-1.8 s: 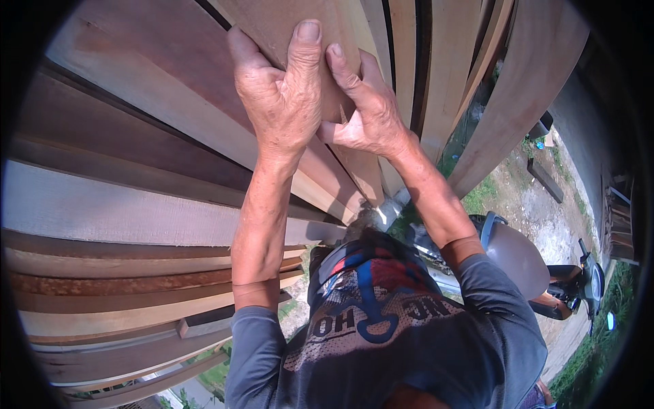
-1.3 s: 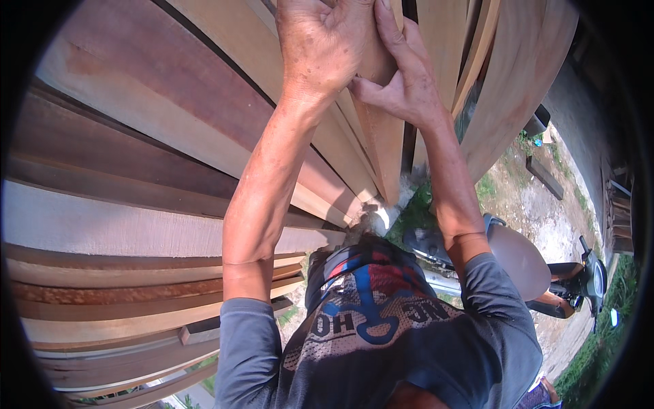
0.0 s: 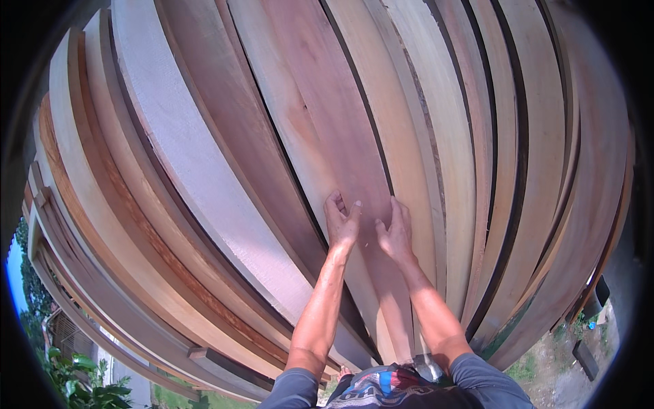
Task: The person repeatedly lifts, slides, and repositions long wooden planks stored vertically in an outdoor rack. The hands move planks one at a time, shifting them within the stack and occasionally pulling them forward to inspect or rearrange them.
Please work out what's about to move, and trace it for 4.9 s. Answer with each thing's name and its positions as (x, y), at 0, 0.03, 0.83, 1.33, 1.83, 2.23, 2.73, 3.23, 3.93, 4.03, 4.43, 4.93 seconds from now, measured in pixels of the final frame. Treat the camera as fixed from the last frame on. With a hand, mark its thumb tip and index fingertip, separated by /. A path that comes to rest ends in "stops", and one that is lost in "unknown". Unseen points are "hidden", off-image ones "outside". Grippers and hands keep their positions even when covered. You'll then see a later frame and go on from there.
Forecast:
wide reddish-purple plank: (342, 133) (342, 133) (348, 176) (348, 237) (382, 268) (423, 288) (424, 242) (477, 177) (483, 142) (486, 138) (486, 247) (486, 247)
pale plank with reddish patch and dark knot: (294, 128) (294, 128) (294, 128) (294, 128) (294, 128) (294, 128) (294, 128) (294, 128) (294, 128) (294, 128) (294, 128) (309, 155)
left hand: (358, 198)/(336, 188) (359, 200)/(337, 190) (329, 205)/(319, 193) (318, 251)/(293, 211) (357, 285)/(293, 217) unknown
right hand: (381, 217)/(395, 193) (379, 218)/(394, 195) (379, 243)/(399, 222) (370, 286)/(383, 243) (392, 318)/(417, 259) (405, 337)/(442, 261) (452, 316)/(479, 272) (493, 259)/(501, 234) (497, 224)/(505, 211) (496, 223)/(504, 211) (426, 242)/(438, 221) (328, 217)/(342, 195)

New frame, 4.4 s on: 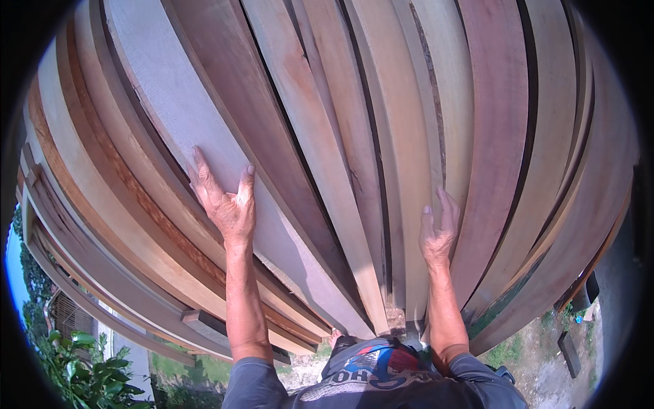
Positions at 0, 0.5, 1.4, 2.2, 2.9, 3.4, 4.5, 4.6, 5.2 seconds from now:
pale plank with reddish patch and dark knot: (317, 128) (308, 113) (399, 239) (357, 259) (269, 298) (195, 295) (120, 150) (121, 157) (121, 157)
orange-brown speckled plank: hidden hidden (346, 235) (346, 235) (346, 235) (346, 235) (308, 109) (305, 108) (307, 116)
left hand: (253, 169)/(196, 150) (256, 168)/(200, 149) (238, 160)/(200, 155) (233, 164)/(242, 159) (225, 309)/(191, 219) (122, 261)/(126, 219) (201, 226)/(159, 221) (199, 227)/(157, 223) (196, 228)/(153, 224)
right hand: (426, 210)/(441, 190) (325, 178)/(341, 157) (440, 189)/(398, 201) (393, 250)/(386, 221) (308, 313)/(331, 262) (223, 324)/(241, 260) (327, 165)/(344, 146) (324, 169)/(339, 153) (327, 183)/(338, 157)

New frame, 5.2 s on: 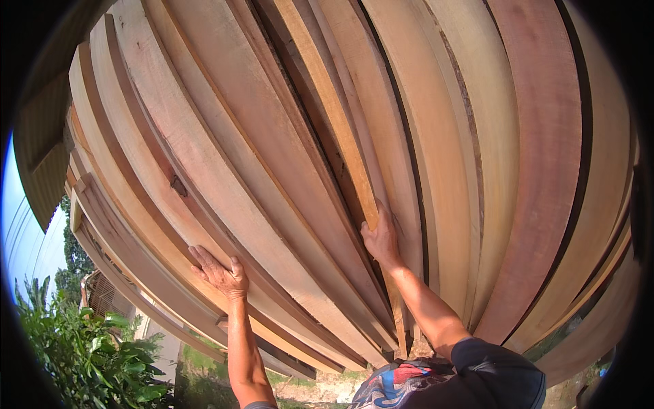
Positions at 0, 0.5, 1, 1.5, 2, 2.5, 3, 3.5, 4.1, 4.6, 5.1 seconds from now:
wide whitish rough-sawn plank: (215, 179) (215, 179) (215, 179) (215, 179) (258, 230) (241, 200) (275, 313) (246, 338) (215, 280) (187, 254) (187, 254)
orange-brown speckled plank: (349, 153) (393, 165) (363, 256) (234, 331) (198, 245) (205, 240) stops
thin grey-beige plank: (253, 174) (253, 174) (253, 174) (253, 174) (253, 174) (253, 174) (253, 174) (253, 174) (253, 174) (253, 174) (262, 203)
left hand: (235, 256)/(196, 246) (237, 254)/(198, 245) (246, 248)/(202, 236) (211, 287)/(184, 259) (259, 272)/(206, 270) (256, 271)/(207, 269) (279, 294)/(246, 264) (207, 307)/(204, 289) (243, 276)/(197, 279) (246, 276)/(200, 285) (251, 276)/(205, 284)
right hand: (366, 223)/(377, 199) (399, 245)/(408, 231) (368, 298)/(371, 263) (251, 317)/(261, 300) (296, 277)/(313, 252) (303, 293)/(314, 277) (305, 332)/(308, 307) (326, 314)/(328, 295) (365, 294)/(367, 280) (363, 279)/(366, 267) (324, 279)/(332, 265)

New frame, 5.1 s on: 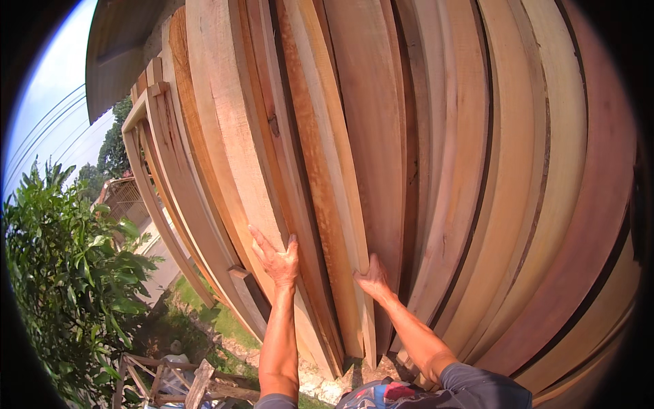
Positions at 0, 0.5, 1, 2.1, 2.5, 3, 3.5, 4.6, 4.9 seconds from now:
thin grey-beige plank: (342, 174) (375, 195) (403, 265) (334, 225) (336, 232) stops
narrow tan plank with orange streak: (466, 164) (466, 164) (466, 164) (466, 164) (466, 164) (450, 245) (454, 183) (450, 233) (447, 252)
right hand: (357, 269)/(369, 260) (388, 253)/(387, 260) (418, 252)/(403, 267) (338, 252)/(351, 238) (405, 246)/(415, 226) (457, 227)/(478, 213) (438, 227)/(459, 205) (464, 242)/(448, 236) (473, 242)/(459, 233)

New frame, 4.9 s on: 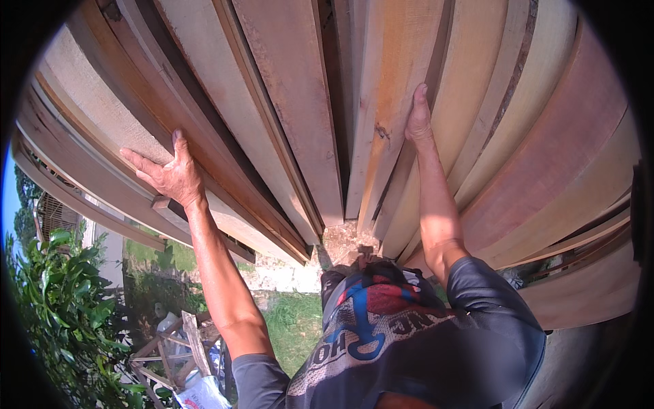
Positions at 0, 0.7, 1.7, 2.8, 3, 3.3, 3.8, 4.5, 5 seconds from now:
narrow tan plank with orange streak: (395, 97) (385, 69) (307, 101) (129, 295) (126, 289) (119, 263) (109, 198) (87, 188) (87, 188)
pale pink knotted plank: (363, 102) (363, 102) (363, 102) (363, 102) (363, 102) (363, 102) (363, 102) (363, 102) (377, 14)
left hand: (182, 130)/(121, 151) (185, 131)/(125, 151) (339, 135)/(246, 99) (92, 283)/(72, 282) (119, 270)/(80, 293) (174, 270)/(132, 283) (194, 257)/(161, 265) (288, 226)/(271, 208) (364, 41)/(344, 35)
right hand: (425, 85)/(400, 77) (401, 92)/(393, 106) (331, 163)/(350, 152) (324, 177)/(321, 178) (326, 184)/(324, 185) (346, 201)/(347, 202) (376, 224)/(376, 228) (433, 115)/(440, 98) (421, 107)/(429, 87)

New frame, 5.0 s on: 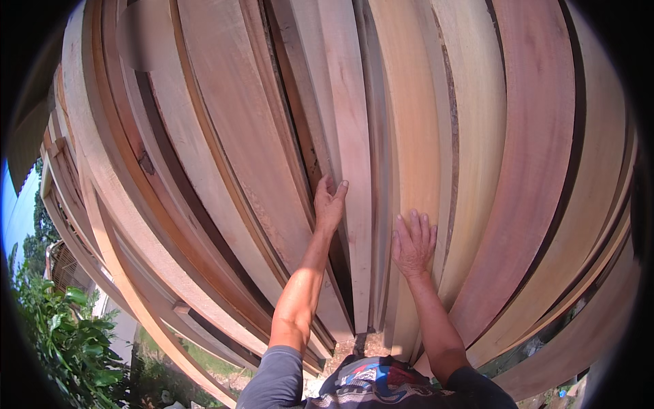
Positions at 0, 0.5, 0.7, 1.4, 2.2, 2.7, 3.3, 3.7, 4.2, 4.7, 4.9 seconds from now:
pale pink knotted plank: (353, 153) (345, 136) (346, 154) (283, 221) (278, 175) (244, 161) (206, 239) (200, 205) (188, 159) stops
left hand: (344, 184)/(330, 177) (361, 180)/(347, 178) (358, 196)/(350, 188) (295, 228)/(298, 214) (296, 208)/(294, 201) (259, 208)/(272, 206) (179, 228)/(192, 219) (197, 221)/(202, 217) (295, 234)/(281, 217) (365, 183)/(352, 174) (371, 184)/(356, 178)
right hand: (397, 234)/(400, 216) (402, 236)/(403, 219) (403, 235)/(404, 218) (402, 238)/(398, 220) (402, 240)/(398, 223) (403, 241)/(399, 226) (405, 238)/(401, 224) (405, 240)/(401, 227) (401, 246)/(396, 232) stops

